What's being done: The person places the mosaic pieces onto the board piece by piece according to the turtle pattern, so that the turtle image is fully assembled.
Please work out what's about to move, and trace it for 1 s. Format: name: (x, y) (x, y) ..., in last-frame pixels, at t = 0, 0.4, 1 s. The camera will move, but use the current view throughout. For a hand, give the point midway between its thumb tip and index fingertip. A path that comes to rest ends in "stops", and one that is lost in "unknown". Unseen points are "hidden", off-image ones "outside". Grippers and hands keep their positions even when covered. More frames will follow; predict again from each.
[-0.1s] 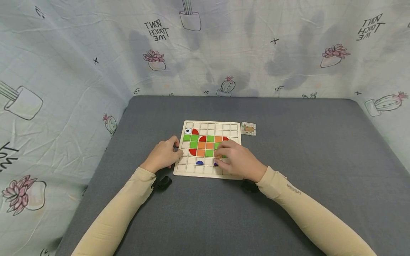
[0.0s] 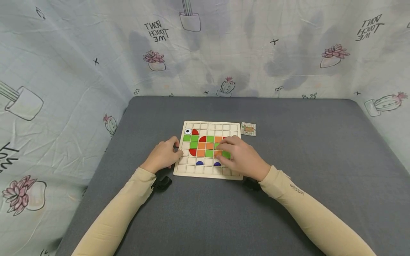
right hand: (216, 155) (228, 136) (233, 133)

